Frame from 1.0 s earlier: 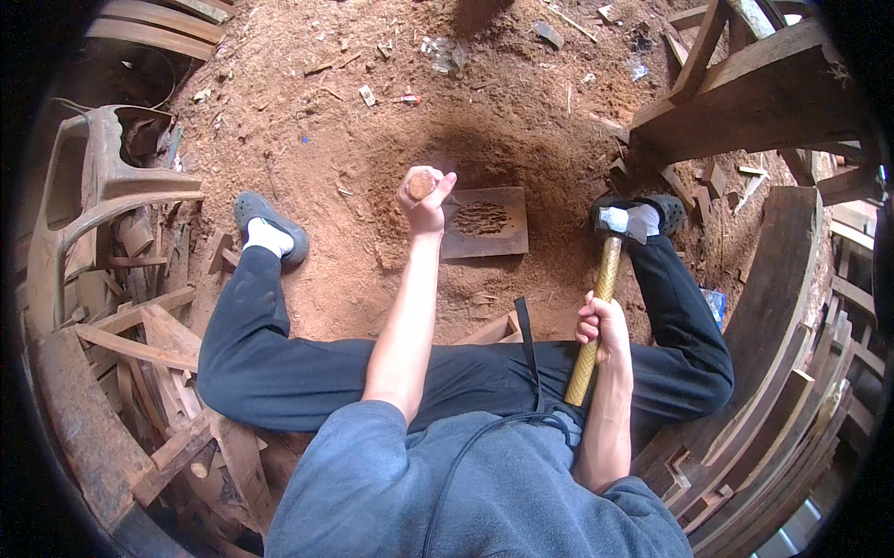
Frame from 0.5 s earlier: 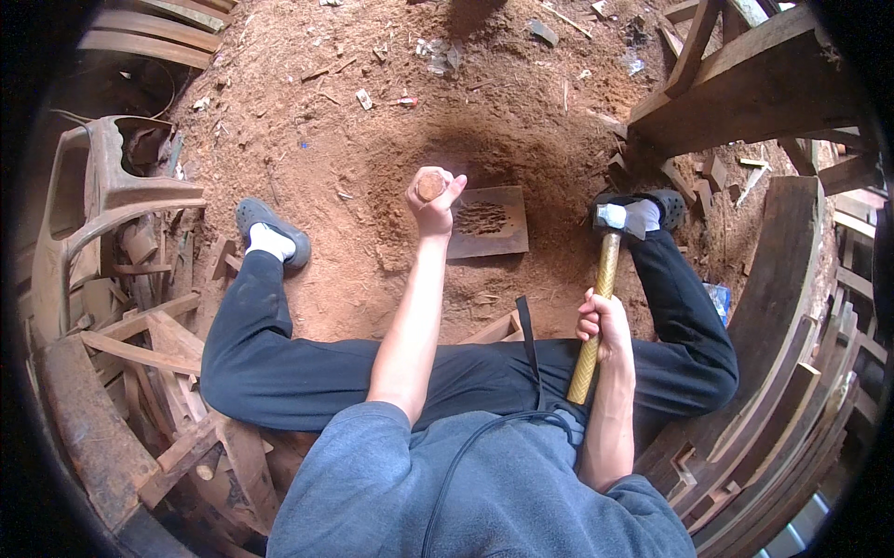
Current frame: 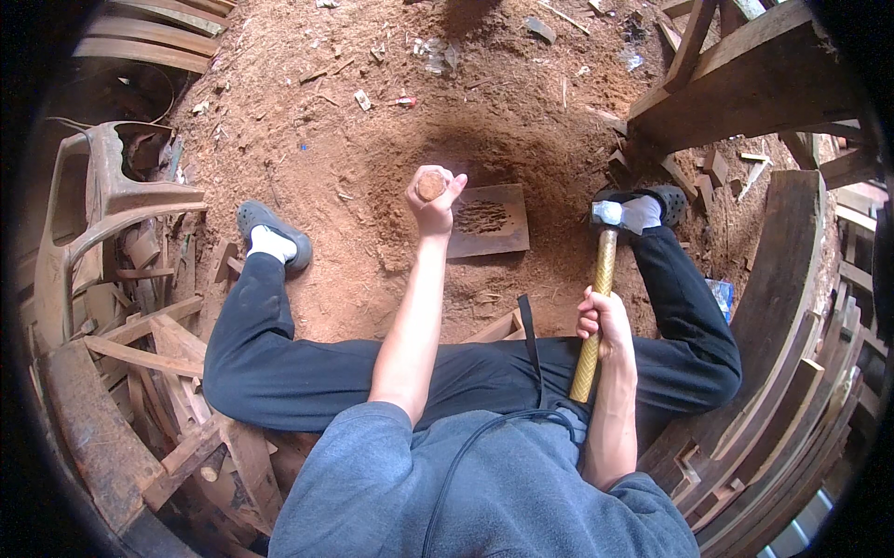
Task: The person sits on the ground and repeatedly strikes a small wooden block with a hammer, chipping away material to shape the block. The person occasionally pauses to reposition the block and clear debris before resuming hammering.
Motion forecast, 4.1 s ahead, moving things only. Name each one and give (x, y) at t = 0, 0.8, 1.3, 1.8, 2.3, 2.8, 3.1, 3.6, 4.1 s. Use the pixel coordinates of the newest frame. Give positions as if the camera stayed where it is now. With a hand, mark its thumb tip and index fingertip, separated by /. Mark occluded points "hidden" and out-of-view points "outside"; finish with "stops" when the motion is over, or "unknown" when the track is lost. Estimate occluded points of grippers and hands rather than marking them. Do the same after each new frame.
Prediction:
yellow-handled hammer: (603, 278) (595, 272) (521, 241) (520, 245) (523, 244) hidden (549, 237) (835, 406) (788, 271)
wooden-handled chisel: (430, 187) (465, 178) (474, 195) (472, 195) (475, 192) (487, 188) (490, 188) (496, 194) (500, 196)
left hand: (462, 177)/(447, 180) (496, 180)/(478, 172) (492, 190)/(488, 182) (487, 188)/(487, 181) (494, 190)/(488, 183) (508, 192)/(491, 186) (503, 191)/(493, 184) (507, 198)/(494, 190) (513, 198)/(500, 190)
right hand: (583, 297)/(590, 298) (577, 306)/(583, 305) (531, 286)/(536, 271) (510, 290)/(524, 282) (513, 290)/(528, 289) (785, 360)/(799, 354) (543, 273)/(545, 267) (739, 315)/(752, 322) (684, 303)/(708, 296)

